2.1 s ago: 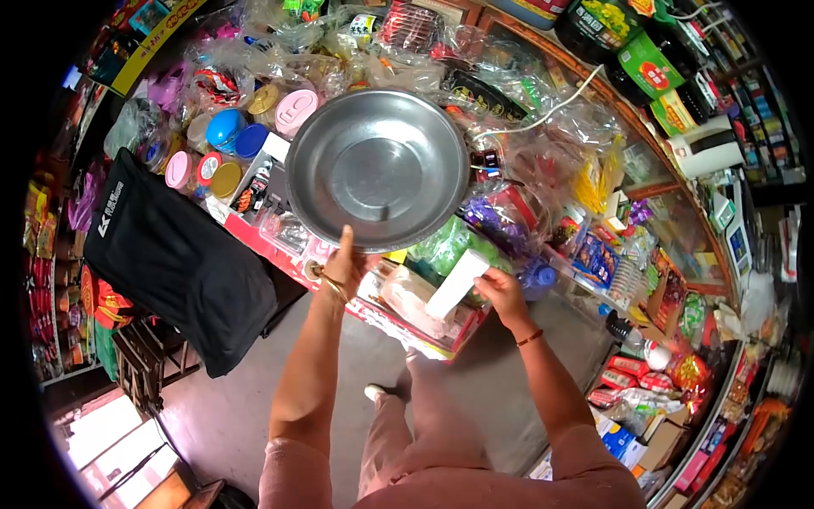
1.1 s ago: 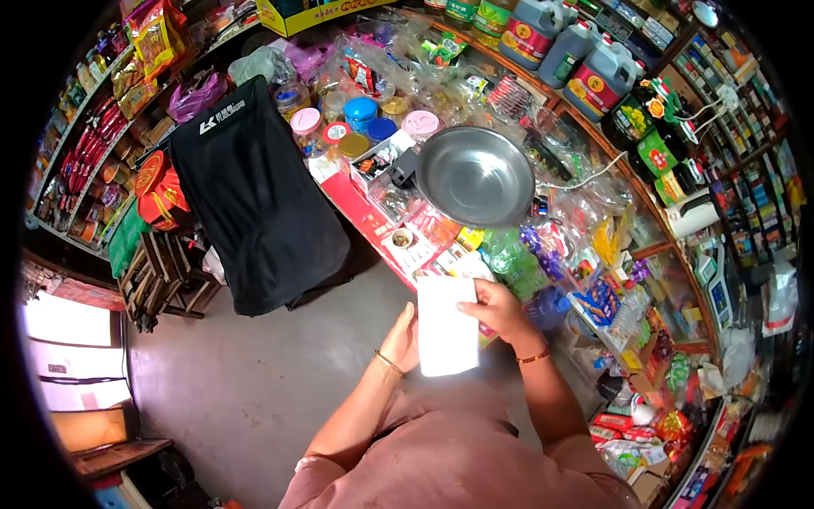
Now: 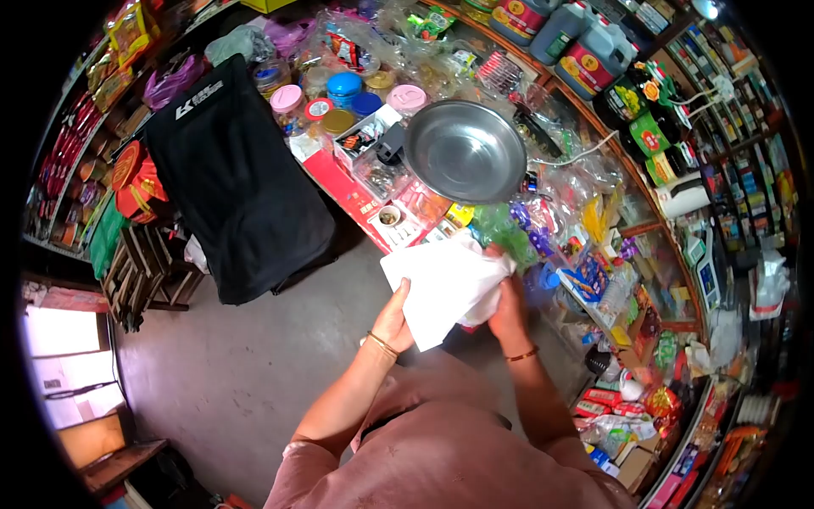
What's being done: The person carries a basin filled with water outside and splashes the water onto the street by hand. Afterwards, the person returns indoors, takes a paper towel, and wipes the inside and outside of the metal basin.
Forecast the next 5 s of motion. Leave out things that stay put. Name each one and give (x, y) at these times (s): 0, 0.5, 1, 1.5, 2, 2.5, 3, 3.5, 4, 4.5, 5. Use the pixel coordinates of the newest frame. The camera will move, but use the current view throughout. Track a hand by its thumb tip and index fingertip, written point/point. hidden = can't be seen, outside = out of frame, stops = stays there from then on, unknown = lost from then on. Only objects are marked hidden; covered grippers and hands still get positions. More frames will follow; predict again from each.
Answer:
large stainless steel basin: (464, 153) (464, 153) (464, 153) (465, 154) (400, 173) (253, 346) (193, 443) outside outside outside outside
white paper towel: (485, 282) (536, 310) (546, 278) (549, 157) (449, 139) (315, 359) (210, 488) outside outside outside outside
folded white paper towel: (429, 288) (427, 294) (492, 254) (486, 253) (486, 253) (486, 253) hidden hidden hidden hidden hidden
left hand: (404, 279)/(431, 277) (448, 275)/(445, 269) (516, 243)/(516, 237) (444, 193)/(446, 195) (388, 259)/(381, 247) (291, 425)/(280, 418) (245, 488)/(244, 481) outside outside outside outside
right hand: (498, 274)/(490, 257) (554, 290)/(541, 290) (553, 277)/(548, 274) (559, 160)/(558, 152) (447, 162)/(444, 162) (320, 361)/(314, 353) (206, 491)/(204, 484) outside outside outside outside

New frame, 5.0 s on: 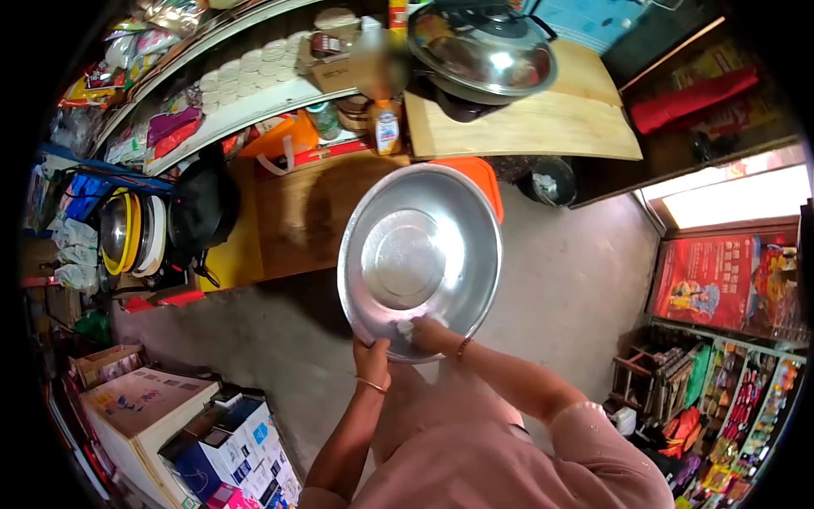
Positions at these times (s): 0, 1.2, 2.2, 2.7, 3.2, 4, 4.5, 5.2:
large stainless steel basin: (418, 261) (327, 190) (341, 196) (327, 189) (324, 204) (342, 224) stops
white paper towel: (407, 328) (327, 233) (337, 260) (366, 223) (375, 187) (306, 259) (310, 217) (294, 196)
left hand: (383, 337)/(372, 322) (321, 239)/(322, 236) (294, 207)/(290, 213) (286, 204)/(281, 209) (281, 200)/(282, 178) (289, 226)/(289, 225) (289, 226)/(292, 224) (299, 227)/(296, 220)
right hand: (417, 335)/(412, 329) (342, 230)/(339, 221) (328, 252)/(348, 246) (355, 238)/(365, 220) (384, 211)/(372, 193) (307, 273)/(309, 266) (310, 227)/(308, 223) (300, 206)/(295, 200)

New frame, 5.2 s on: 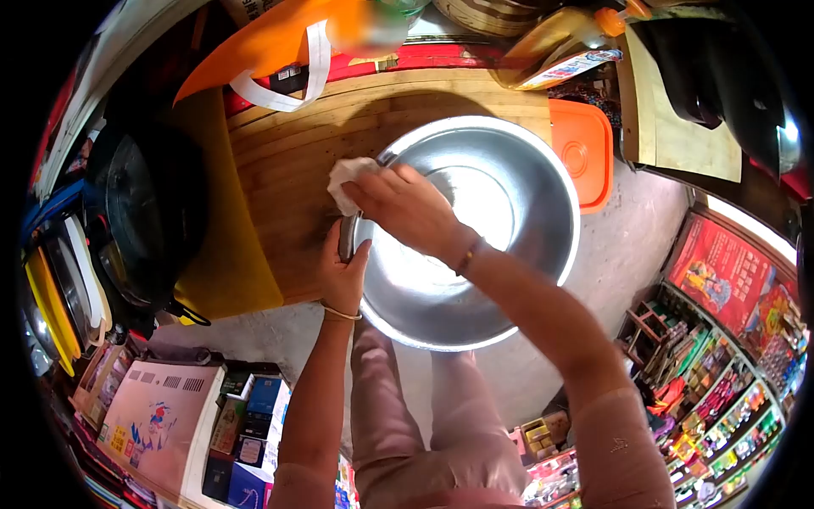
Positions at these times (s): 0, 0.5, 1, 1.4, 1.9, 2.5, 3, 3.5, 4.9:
large stainless steel basin: (460, 232) (468, 229) (435, 229) (443, 216) (451, 228) (452, 225) (445, 220) (449, 216) (451, 222)
white paper towel: (351, 182) (558, 165) (419, 113) (559, 211) (427, 350) (463, 151) (387, 278) (395, 163) (455, 151)
left hand: (362, 242)/(349, 221) (367, 254)/(352, 239) (362, 155)/(342, 143) (341, 210)/(326, 224) (348, 229)/(329, 228) (358, 227)/(340, 219) (341, 221)/(325, 211) (345, 217)/(323, 195) (350, 223)/(330, 206)
right hand: (374, 211)/(358, 194) (542, 170)/(561, 164) (441, 131)/(450, 106) (542, 207)/(555, 212) (456, 323)/(454, 327) (467, 170)/(475, 141) (395, 285)/(386, 281) (408, 176)/(401, 165) (443, 168)/(444, 159)

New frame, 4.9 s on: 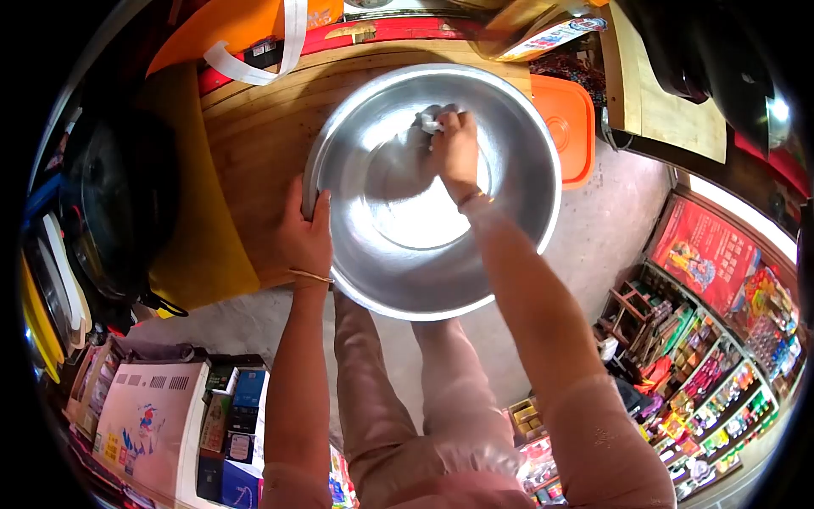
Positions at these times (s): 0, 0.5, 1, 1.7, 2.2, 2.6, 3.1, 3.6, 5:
large stainless steel basin: (431, 191) (419, 191) (426, 199) (425, 196) (419, 188) (413, 185) (416, 182) (423, 182) (437, 193)
white paper towel: (434, 121) (457, 114) (346, 154) (338, 253) (346, 132) (482, 295) (349, 105) (412, 205) hidden
left hand: (325, 194)/(304, 178) (311, 192)/(292, 173) (312, 204)/(294, 187) (263, 210)/(297, 180) (285, 197)/(289, 178) (303, 182)/(295, 168) (308, 185)/(291, 158) (309, 178)/(294, 150) (325, 182)/(309, 151)
right hand: (422, 138)/(423, 129) (465, 132)/(450, 118) (358, 167)/(359, 164) (349, 254)/(338, 249) (339, 145)/(340, 131) (492, 296)/(483, 296) (376, 132)/(368, 128) (428, 193)/(422, 191) (518, 177)/(518, 171)

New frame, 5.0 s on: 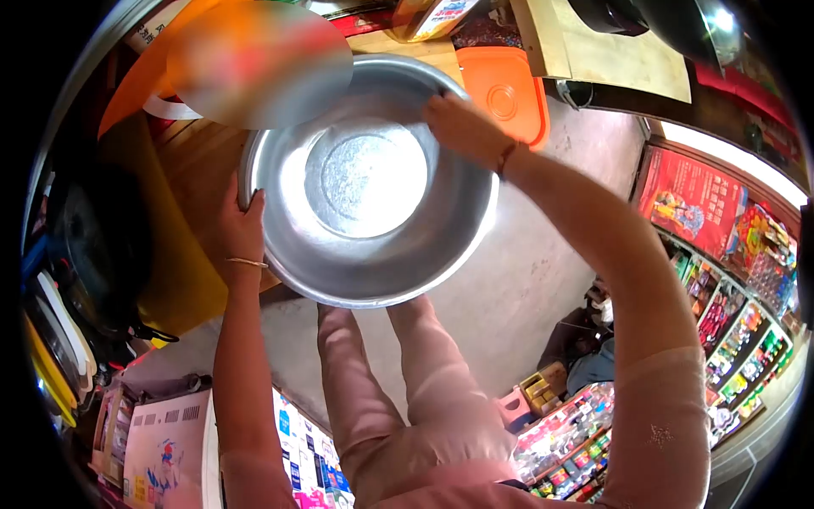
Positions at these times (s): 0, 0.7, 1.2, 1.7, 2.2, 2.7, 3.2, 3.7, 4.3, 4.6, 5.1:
large stainless steel basin: (369, 181) (381, 186) (521, 367) (660, 448) (675, 429) outside (629, 458) (670, 413) hidden hidden hidden
white paper towel: hidden (512, 336) (641, 495) hidden hidden hidden hidden hidden hidden (748, 430) hidden
left hand: (262, 192)/(245, 168) (286, 243)/(278, 221) (446, 471)/(472, 441) outside outside outside outside outside unknown
right hand: (450, 148)/(450, 143) (523, 341)/(514, 315) (626, 500)/(647, 498) unknown

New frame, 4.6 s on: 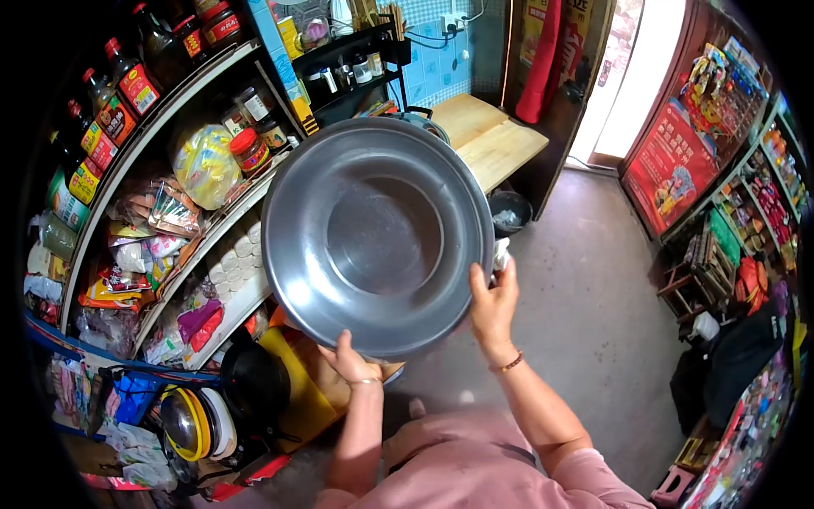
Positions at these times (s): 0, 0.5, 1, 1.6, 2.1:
large stainless steel basin: (378, 238) (458, 290) (439, 290) (408, 327) (375, 266)
white paper towel: (501, 255) (422, 233) (569, 232) (457, 208) (446, 354)
left hand: (344, 335)/(324, 322) (404, 229)/(422, 193) (352, 256)/(355, 252) (375, 331)/(389, 330) (411, 333)/(426, 325)
right hand: (477, 262)/(489, 249) (454, 254)/(442, 234) (574, 231)/(563, 225) (475, 228)/(440, 193) (448, 374)/(430, 358)

